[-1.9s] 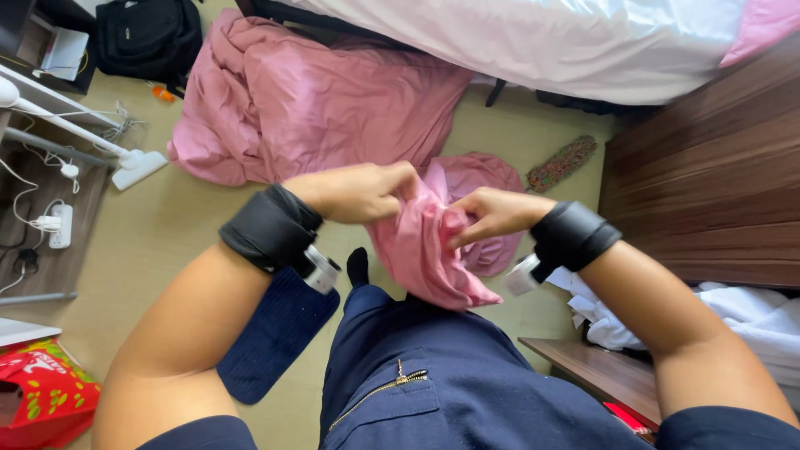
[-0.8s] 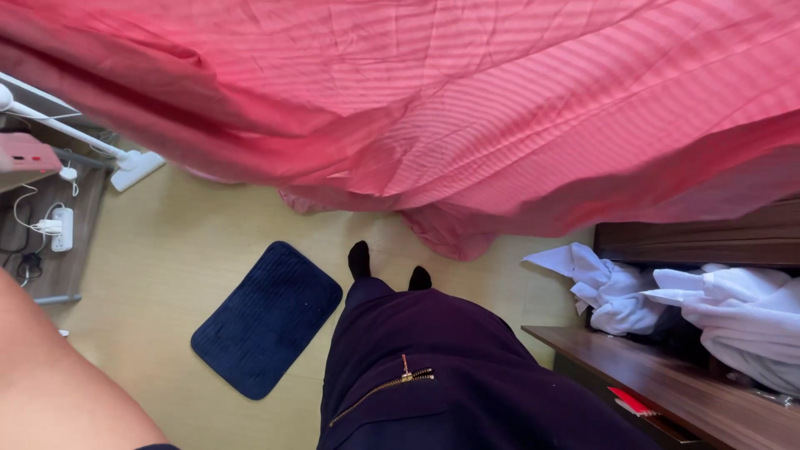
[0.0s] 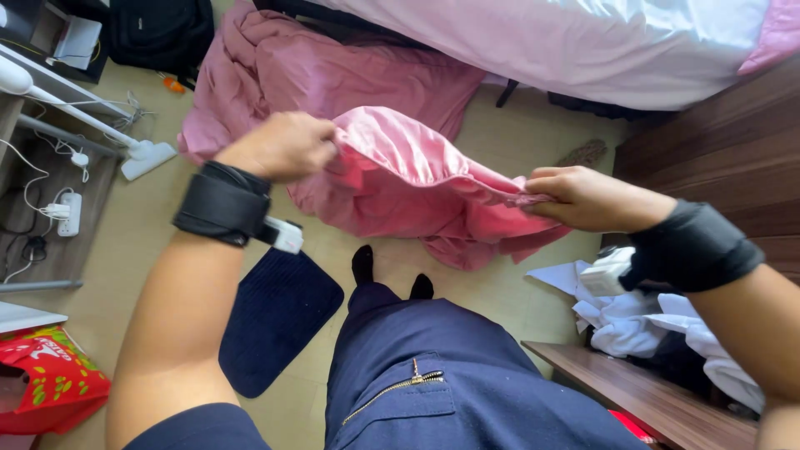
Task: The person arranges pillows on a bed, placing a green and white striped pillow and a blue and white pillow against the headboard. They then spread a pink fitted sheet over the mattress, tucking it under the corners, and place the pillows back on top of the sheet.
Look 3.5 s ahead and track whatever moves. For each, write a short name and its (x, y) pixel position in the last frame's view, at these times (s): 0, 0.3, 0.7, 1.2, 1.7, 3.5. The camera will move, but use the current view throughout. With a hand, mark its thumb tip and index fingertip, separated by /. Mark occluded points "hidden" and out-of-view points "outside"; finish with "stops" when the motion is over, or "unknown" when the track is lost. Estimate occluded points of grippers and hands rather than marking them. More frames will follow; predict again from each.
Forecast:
pink fitted sheet: (419, 188) (428, 198) (387, 203) (281, 163) (257, 131) outside
left hand: (336, 146)/(332, 141) (394, 196)/(391, 160) (372, 203)/(379, 181) (180, 112)/(193, 103) (235, 133)/(247, 121) outside
right hand: (534, 209)/(522, 196) (488, 202)/(479, 190) (383, 180)/(384, 176) (373, 183)/(379, 183) (266, 145)/(276, 136) unknown

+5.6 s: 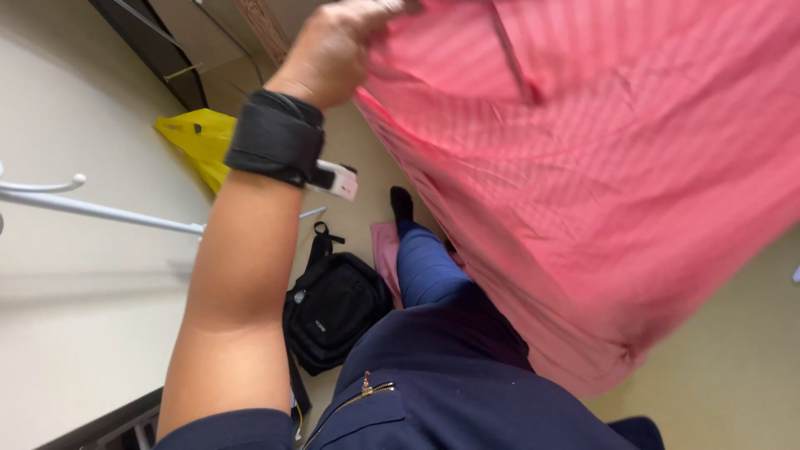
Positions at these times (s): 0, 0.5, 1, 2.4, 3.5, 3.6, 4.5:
pink fitted sheet: (588, 175) outside outside outside outside outside outside
left hand: (371, 33)/(416, 7) outside outside outside outside outside outside

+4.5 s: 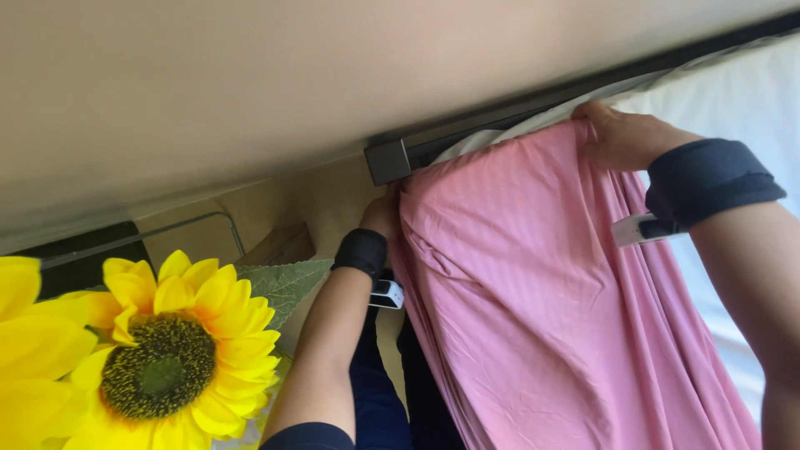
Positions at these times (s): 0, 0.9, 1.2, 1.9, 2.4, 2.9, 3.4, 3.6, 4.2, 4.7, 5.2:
pink fitted sheet: (556, 294) (570, 309) (566, 306) (570, 324) (554, 383) (551, 372) (551, 372) (551, 372) outside outside outside
left hand: (406, 210)/(401, 178) (396, 201)/(400, 186) (394, 204)/(395, 187) (412, 259)/(395, 226) (432, 358)/(428, 342) outside/(453, 442) outside outside outside outside outside
right hand: (588, 149)/(580, 114) (592, 195)/(593, 129) (626, 191)/(597, 143) (592, 219)/(592, 157) (617, 383)/(605, 336) outside outside outside outside outside outside

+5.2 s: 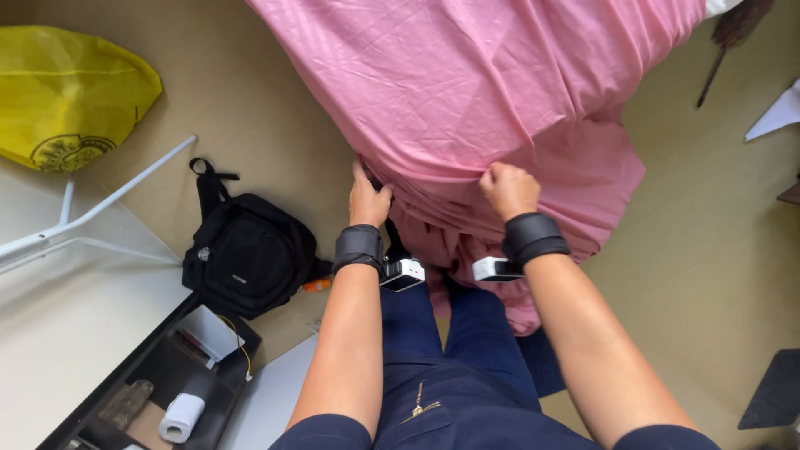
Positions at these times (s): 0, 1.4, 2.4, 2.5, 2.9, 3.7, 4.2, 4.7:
pink fitted sheet: (481, 112) (512, 72) (494, 57) (493, 56) (546, 3) outside (515, 21) (485, 90)
left hand: (390, 182)/(355, 155) (419, 212)/(415, 217) (425, 220)/(423, 220) (424, 221)/(423, 221) (418, 220)/(416, 220) (514, 67)/(502, 72) (437, 230)/(426, 216) (399, 327)/(400, 328)
right hand: (487, 170)/(492, 174) (496, 145)/(509, 150) (511, 126)/(531, 126) (519, 118)/(531, 114) outside (610, 76)/(608, 59) (595, 80)/(578, 75) (616, 52)/(622, 41)

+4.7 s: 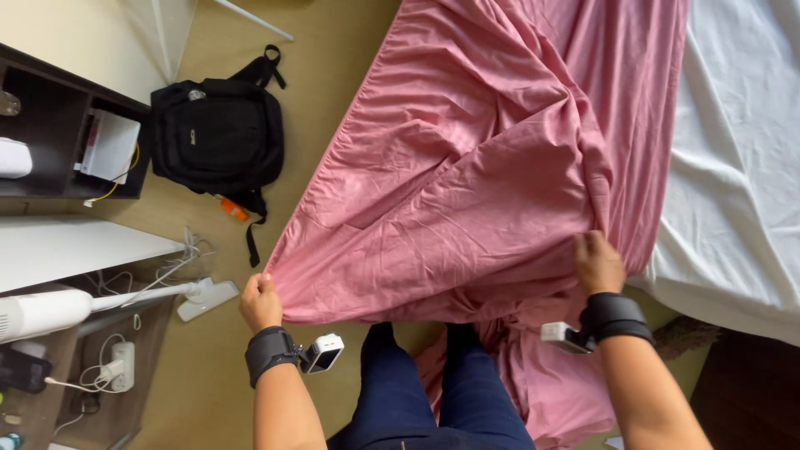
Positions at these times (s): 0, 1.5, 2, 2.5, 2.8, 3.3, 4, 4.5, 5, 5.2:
pink fitted sheet: (494, 175) (719, 119) (607, 143) (578, 145) (561, 158) (570, 159) (559, 160) (533, 159) (568, 132) (568, 132)
left hand: (267, 275)/(266, 279) (371, 271)/(363, 244) (394, 240)/(388, 225) (359, 241)/(363, 235) (362, 194)/(360, 188) (340, 189)/(330, 175) (359, 231)/(359, 219) (385, 214)/(384, 194) (387, 226)/(389, 212) (383, 216)/(386, 216)

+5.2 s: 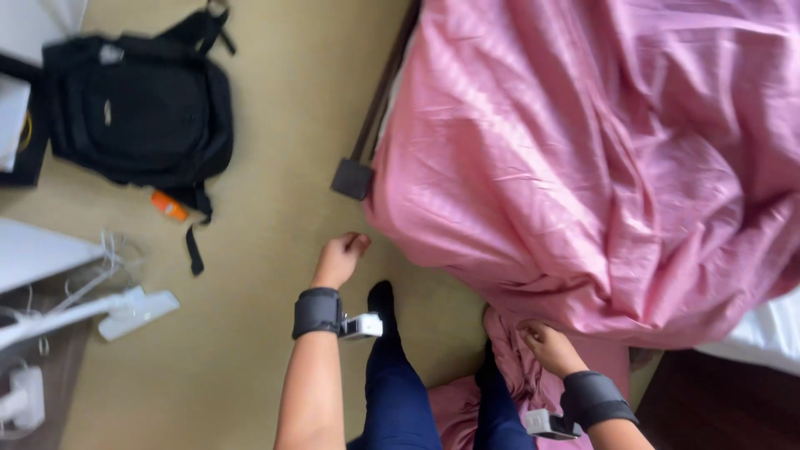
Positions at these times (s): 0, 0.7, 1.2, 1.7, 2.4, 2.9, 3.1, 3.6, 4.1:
pink fitted sheet: (588, 169) (588, 169) (588, 169) (608, 134) (659, 95) (638, 133) (613, 141) (658, 129) (667, 89)
left hand: (367, 238)/(370, 236) (374, 219)/(362, 219) (637, 347)/(624, 334) (668, 349)/(678, 344) (644, 265)/(653, 254) (583, 279)/(584, 253) (600, 302)/(591, 280) (617, 264)/(618, 241) (634, 238)/(625, 203)
right hand: (523, 334)/(521, 326) (580, 409)/(576, 404) outside/(658, 440) outside (752, 360)/(741, 350) (722, 318)/(709, 308) (723, 330)/(710, 320) (762, 346)/(743, 336) (748, 369)/(733, 363)

